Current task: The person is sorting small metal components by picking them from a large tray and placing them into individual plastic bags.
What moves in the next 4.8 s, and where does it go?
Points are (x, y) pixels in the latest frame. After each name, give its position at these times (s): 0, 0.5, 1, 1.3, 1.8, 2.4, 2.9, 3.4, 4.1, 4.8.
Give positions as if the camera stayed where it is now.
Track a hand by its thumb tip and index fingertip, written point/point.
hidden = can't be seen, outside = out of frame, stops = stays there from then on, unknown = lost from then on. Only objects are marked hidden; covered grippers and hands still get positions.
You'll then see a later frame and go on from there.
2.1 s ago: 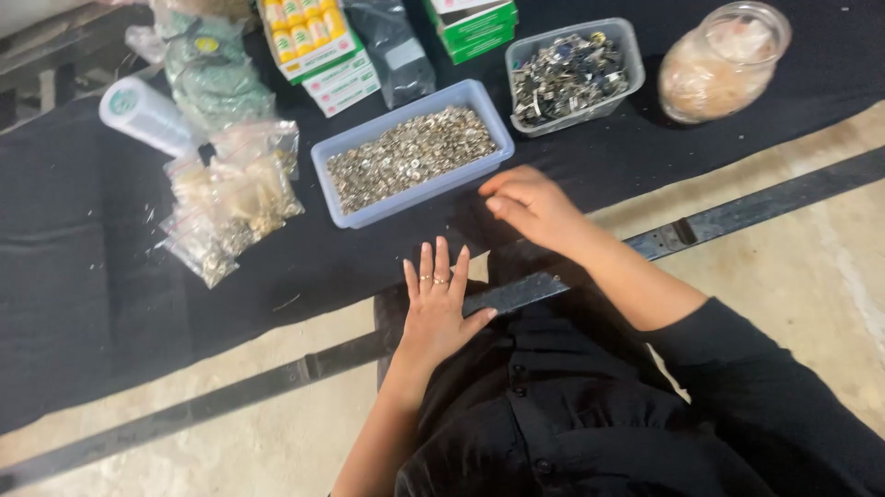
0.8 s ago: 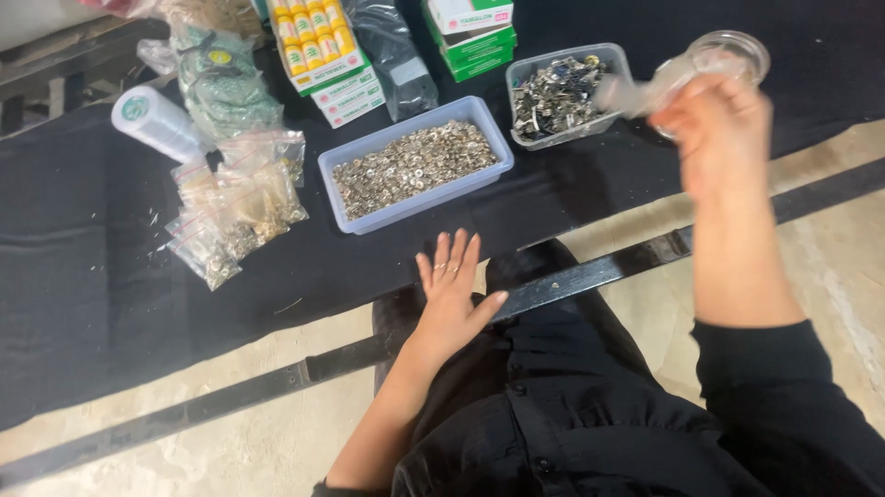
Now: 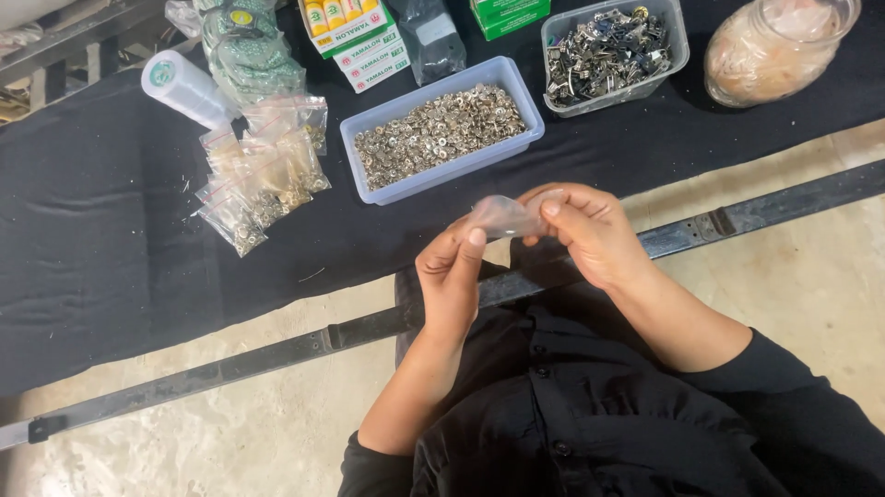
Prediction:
small clear zip bag with red seal: (502, 218) (493, 216) (494, 238) (504, 256) (506, 258) (507, 305) (452, 278) (449, 282) (359, 130) (409, 126)
left hand: (496, 221)/(504, 204) (457, 224)/(471, 207) (504, 243)/(491, 244) (518, 251)/(508, 251) (523, 271)/(519, 253) (514, 337)/(526, 292) (451, 279)/(466, 245) (441, 275)/(458, 244) (374, 136)/(345, 103) (426, 136)/(396, 99)
right hand: (540, 205)/(534, 215) (525, 224)/(522, 231) (565, 214)/(560, 191) (521, 261)/(504, 245) (533, 276)/(514, 265) (535, 324)/(521, 328) (459, 209)/(441, 205) (390, 185)/(388, 180) (445, 159)/(429, 116) (460, 118)/(455, 108)

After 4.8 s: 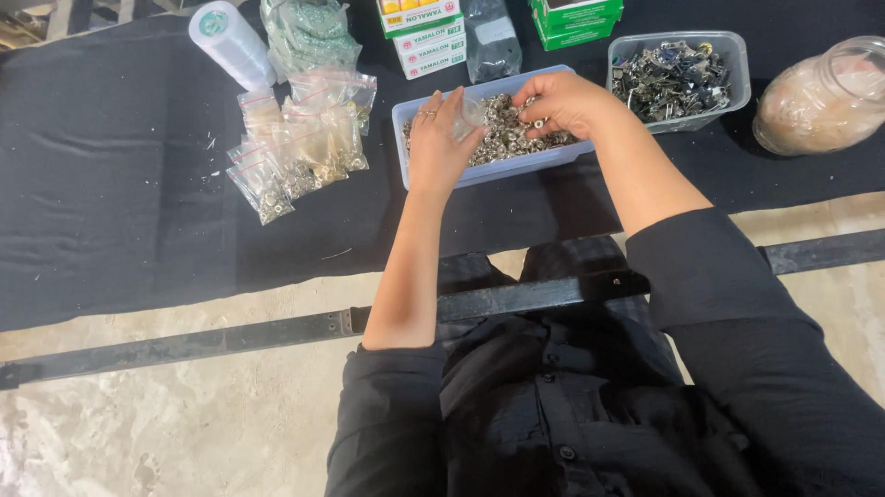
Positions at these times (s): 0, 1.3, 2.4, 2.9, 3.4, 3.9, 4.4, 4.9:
pinch of silver metal snaps: (535, 117) (498, 96) (484, 103) hidden hidden hidden hidden hidden
pinch of silver metal snaps: hidden hidden hidden hidden (514, 132) (525, 124) (495, 104) (485, 108)
left hand: (484, 130)/(461, 88) (489, 135)/(473, 109) (486, 132)/(473, 109) (485, 132)/(471, 119) (487, 134)/(471, 104) (486, 134)/(471, 106) (489, 135)/(471, 105) (486, 132)/(474, 118)
right hand: (519, 118)/(515, 107) (501, 112)/(478, 101) (498, 111)/(475, 104) (478, 96)/(458, 88) (514, 151)/(502, 128) (523, 124)/(514, 117) (497, 100)/(486, 92) (489, 105)/(474, 100)

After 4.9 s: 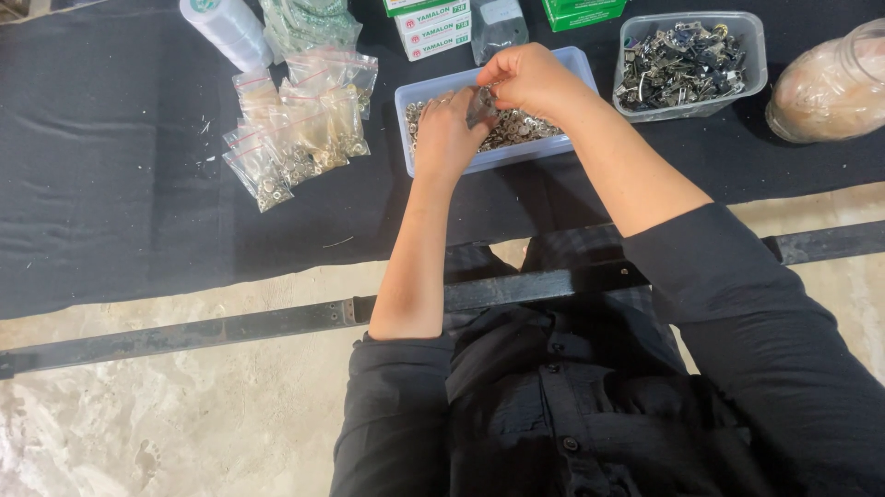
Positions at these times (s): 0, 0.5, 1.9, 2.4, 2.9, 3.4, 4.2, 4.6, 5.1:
small clear zip bag with red seal: (481, 108) (464, 98) (496, 95) (490, 97) (489, 104) (487, 117) (491, 119) (497, 117) (515, 104)
left hand: (490, 118)/(478, 103) (477, 101)/(462, 74) (503, 106)/(516, 110) (489, 103)/(501, 90) (499, 105)/(507, 91) (478, 85)/(494, 95) (504, 109)/(509, 102) (496, 94)/(515, 104) (506, 114)/(510, 105)
right hand: (495, 90)/(478, 84) (518, 100)/(504, 97) (505, 77)/(507, 79) (503, 100)/(505, 103) (503, 120)/(509, 122) (506, 113)/(508, 117) (503, 95)/(500, 98) (513, 88)/(511, 97) (540, 67)/(541, 81)

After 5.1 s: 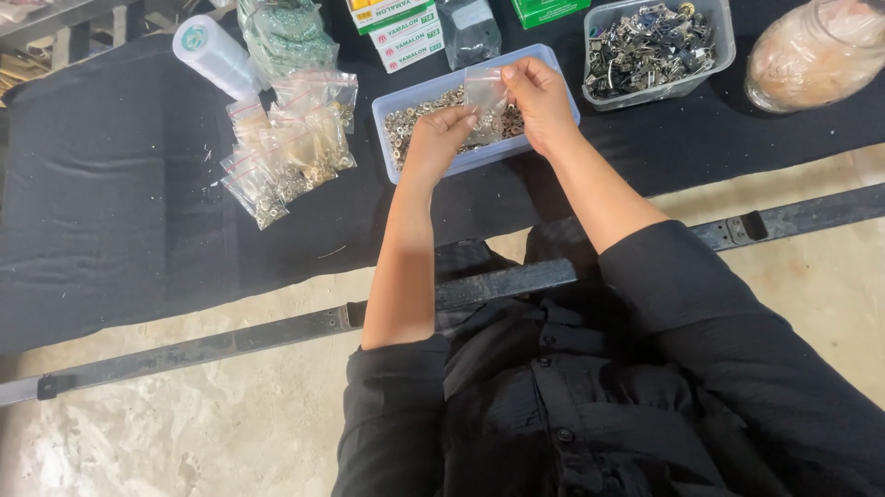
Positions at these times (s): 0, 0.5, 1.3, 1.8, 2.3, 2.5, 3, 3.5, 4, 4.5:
small clear zip bag with red seal: (484, 106) (417, 103) (256, 194) stops
small clear zip bag with red seal: hidden hidden hidden hidden hidden hidden (852, 20) (866, 7) (769, 10) (528, 200)
left hand: (476, 117)/(481, 107) (422, 115)/(428, 110) (272, 218)/(234, 212) (320, 221)/(278, 214) (320, 218)/(274, 212) (317, 217)/(269, 210) (320, 214)/(275, 204) (319, 213)/(275, 202) (339, 189)/(281, 171) (508, 207)/(521, 194)
right hand: (502, 69)/(506, 82) (498, 81)/(494, 85) (504, 80)/(493, 94) (477, 118)/(475, 123) (510, 171)/(505, 142) (635, 98)/(631, 83) (861, 28)/(866, 14) outside outside (567, 166)/(541, 167)

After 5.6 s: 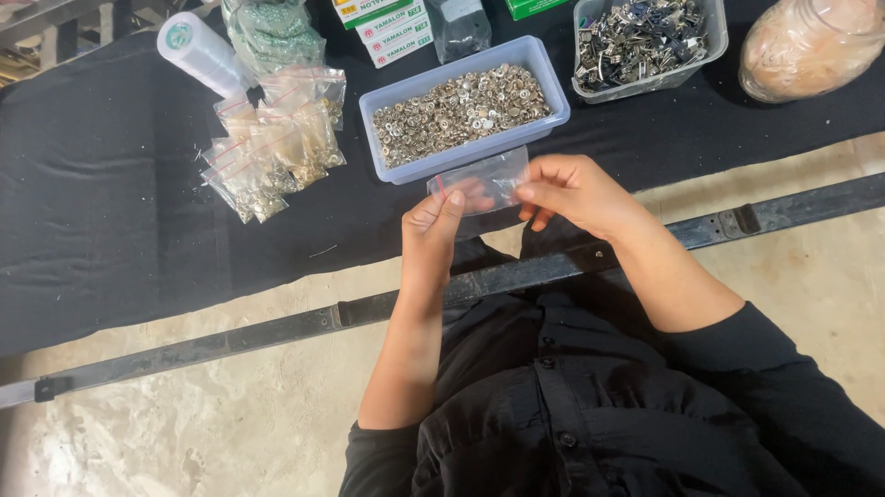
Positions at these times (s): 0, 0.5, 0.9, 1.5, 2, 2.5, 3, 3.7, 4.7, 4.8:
small clear zip bag with red seal: (480, 184) (492, 192) (490, 191) (499, 228) (495, 246) (487, 272) (467, 254) (423, 211) (427, 110) (427, 109)
left hand: (461, 193)/(476, 183) (486, 199)/(484, 174) (474, 193)/(480, 176) (501, 218)/(495, 213) (512, 246)/(504, 220) (510, 299)/(521, 251) (472, 255)/(484, 232) (413, 201)/(434, 167) (445, 119)/(413, 80) (444, 119)/(414, 82)
right hand: (519, 183)/(521, 191) (517, 178)/(515, 183) (511, 188)/(505, 186) (503, 228)/(494, 216) (508, 253)/(495, 245) (498, 292)/(524, 296) (475, 117)/(465, 118) (485, 106)/(481, 115) (470, 82)/(466, 77) (469, 76)/(467, 71)

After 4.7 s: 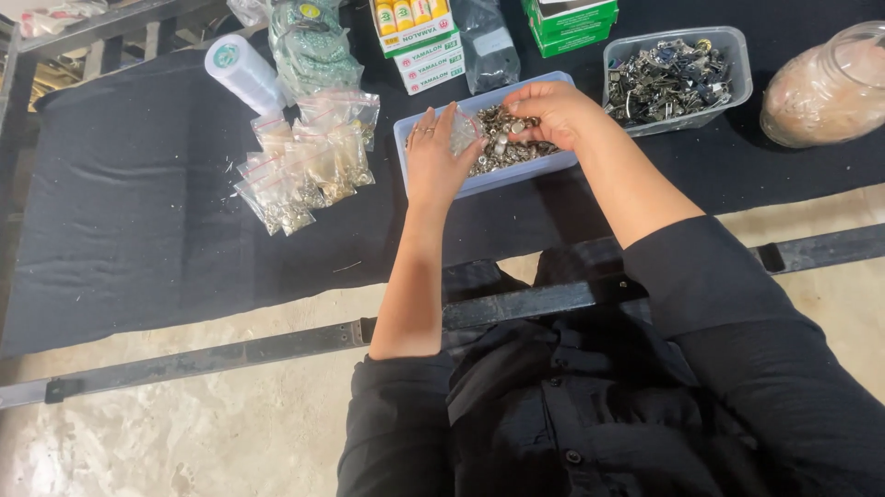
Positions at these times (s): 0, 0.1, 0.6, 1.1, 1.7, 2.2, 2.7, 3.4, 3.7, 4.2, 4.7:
small clear zip bag with red seal: (465, 133) (464, 132) (468, 133) (468, 131) (469, 130) (470, 128) (465, 127) (424, 116) (427, 118) (435, 119) (448, 124)
pinch of silver metal snaps: (521, 126) (518, 119) (499, 111) (482, 109) (484, 104) (483, 107) hidden hidden hidden hidden hidden
left hand: (481, 142)/(453, 105) (480, 142)/(454, 106) (483, 143)/(462, 111) (483, 143)/(459, 114) (484, 141)/(462, 115) (485, 142)/(461, 115) (480, 136)/(455, 109) (433, 117)/(426, 99) (438, 119)/(433, 102) (449, 122)/(441, 103) (462, 127)/(447, 105)
right hand: (507, 109)/(503, 104) (508, 103)/(505, 99) (498, 114)/(488, 105) (479, 118)/(467, 109) (495, 115)/(468, 110) (489, 115)/(465, 110) (499, 128)/(484, 126) (518, 142)/(503, 145) (521, 140)/(507, 144) (509, 135)/(502, 126) (515, 118)/(505, 105)

